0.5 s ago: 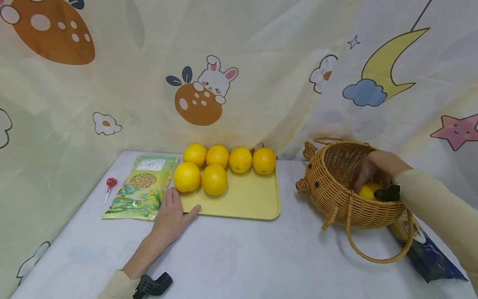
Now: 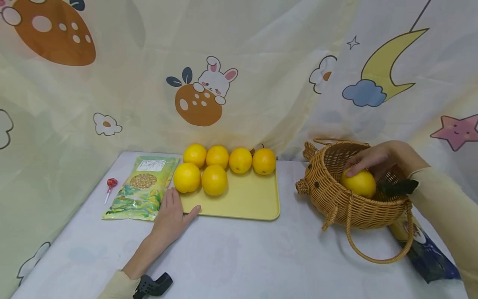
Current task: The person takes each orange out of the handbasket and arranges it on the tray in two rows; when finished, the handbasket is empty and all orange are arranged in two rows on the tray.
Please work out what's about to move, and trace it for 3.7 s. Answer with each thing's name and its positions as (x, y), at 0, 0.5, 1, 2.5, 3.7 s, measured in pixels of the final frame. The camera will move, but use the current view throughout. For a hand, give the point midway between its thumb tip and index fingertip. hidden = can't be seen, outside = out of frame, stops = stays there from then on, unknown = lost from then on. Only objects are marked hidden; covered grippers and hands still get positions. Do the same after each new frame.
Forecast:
orange: (359, 184) (356, 165) (299, 169) (242, 179) (241, 182)
right hand: (350, 177) (347, 152) (301, 158) (238, 166) (243, 178)

